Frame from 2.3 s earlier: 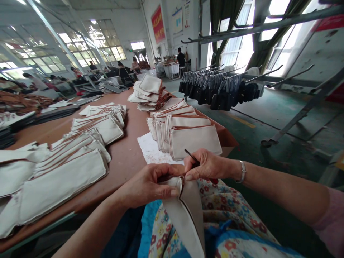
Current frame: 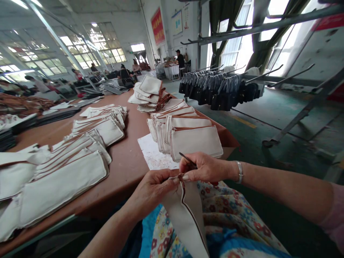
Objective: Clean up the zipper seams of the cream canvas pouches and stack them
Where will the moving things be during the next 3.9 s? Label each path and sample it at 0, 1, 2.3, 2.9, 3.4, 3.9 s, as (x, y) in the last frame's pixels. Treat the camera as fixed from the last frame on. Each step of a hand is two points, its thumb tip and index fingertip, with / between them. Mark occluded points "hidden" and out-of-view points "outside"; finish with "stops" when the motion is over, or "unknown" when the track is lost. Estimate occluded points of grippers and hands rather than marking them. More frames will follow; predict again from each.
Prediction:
cream canvas zipper pouch: (186, 216) (191, 223) (190, 218) (176, 196) (167, 117) (174, 103)
red-handled thread snips: (197, 168) (207, 183) (200, 176) (191, 144) (194, 95) (170, 108)
left hand: (182, 180)/(183, 189) (181, 179)/(183, 197) (172, 181)/(176, 193) (161, 168)/(159, 181) unknown
right hand: (185, 181)/(183, 175) (193, 187)/(189, 192) (185, 187)/(190, 188) (175, 169)/(169, 149) (175, 88)/(174, 88) (167, 94)/(168, 96)

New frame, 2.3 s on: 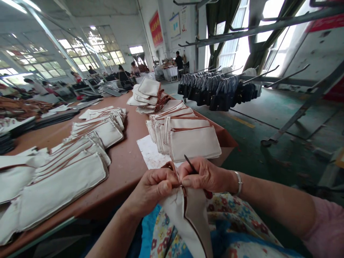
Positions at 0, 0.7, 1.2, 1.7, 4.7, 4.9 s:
cream canvas zipper pouch: (189, 218) (175, 198) (164, 118) (174, 103) stops
red-handled thread snips: (197, 176) (188, 144) (191, 97) (168, 109) hidden hidden
left hand: (169, 181)/(174, 192) (159, 169)/(157, 181) unknown
right hand: (183, 186)/(187, 188) (172, 168)/(167, 149) (172, 90)/(172, 90) (165, 96)/(166, 98) (171, 142)/(171, 139) (169, 140)/(170, 139)

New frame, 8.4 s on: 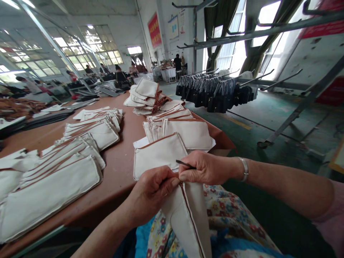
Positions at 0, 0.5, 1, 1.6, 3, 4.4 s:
cream canvas zipper pouch: (188, 217) (190, 223) (175, 221) (161, 218) (181, 206) (187, 212)
red-handled thread snips: (192, 167) (197, 175) (202, 154) (194, 164) (195, 173) (196, 171)
left hand: (180, 181)/(174, 192) (174, 190)/(169, 198) unknown
right hand: (180, 182)/(187, 183) (181, 185)/(190, 187) (191, 168)/(192, 166) (180, 177)/(181, 176) (179, 175)/(180, 178) (182, 177)/(183, 179)

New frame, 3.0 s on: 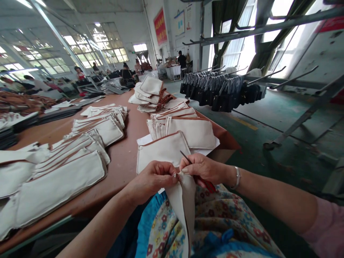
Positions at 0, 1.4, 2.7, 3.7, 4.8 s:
cream canvas zipper pouch: (183, 204) (189, 210) (192, 210) (193, 213) (190, 222)
red-handled thread snips: (198, 172) (199, 170) (206, 177) (206, 173) hidden
left hand: (180, 183)/(178, 183) (180, 178)/(180, 188) (181, 179)/(182, 186) (195, 185)/(191, 188) (189, 184)/(189, 193)
right hand: (181, 173)/(183, 176) (185, 176)/(186, 178) (188, 179)/(188, 181) (188, 180)/(189, 180) (198, 190)/(190, 188)

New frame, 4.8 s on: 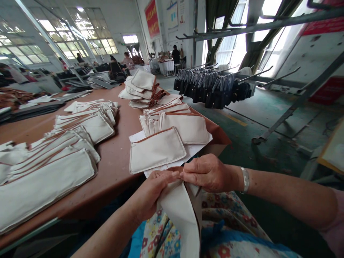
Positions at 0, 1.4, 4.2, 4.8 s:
cream canvas zipper pouch: (184, 214) (185, 211) (142, 160) (165, 97)
red-handled thread snips: hidden (197, 165) (182, 123) (179, 100)
left hand: (183, 177)/(183, 186) (182, 179)/(181, 189) (64, 117)/(87, 118) (160, 146)/(162, 142)
right hand: (191, 183)/(184, 181) (186, 183)/(191, 183) (166, 128)/(165, 128) (171, 93)/(172, 94)

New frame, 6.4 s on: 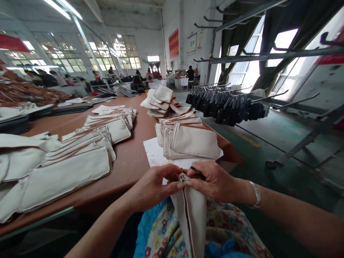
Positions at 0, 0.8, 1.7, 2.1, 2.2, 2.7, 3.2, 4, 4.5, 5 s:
cream canvas zipper pouch: (190, 215) (194, 204) (192, 212) (191, 208) (190, 205) (192, 200) (193, 203) (194, 208) (195, 209) (198, 214)
red-handled thread snips: (202, 175) (206, 164) (209, 163) (211, 163) (210, 162) (210, 161) (216, 163) (212, 166) (208, 165) (210, 173)
left hand: (182, 183)/(183, 182) (192, 176)/(189, 179) (195, 174)/(190, 185) (195, 179)/(186, 185) (195, 176)/(185, 183) (196, 168)/(186, 177) (198, 174)/(192, 180) (197, 178)/(192, 183) (187, 163)/(187, 182) (196, 175)/(187, 188)
right hand: (188, 182)/(195, 183) (197, 169)/(203, 176) (200, 186)/(195, 184) (199, 167)/(201, 174) (199, 170)/(201, 175) (201, 170)/(201, 168) (202, 173)/(200, 172) (201, 172)/(208, 180) (196, 178)/(199, 183) (194, 177)/(201, 183)

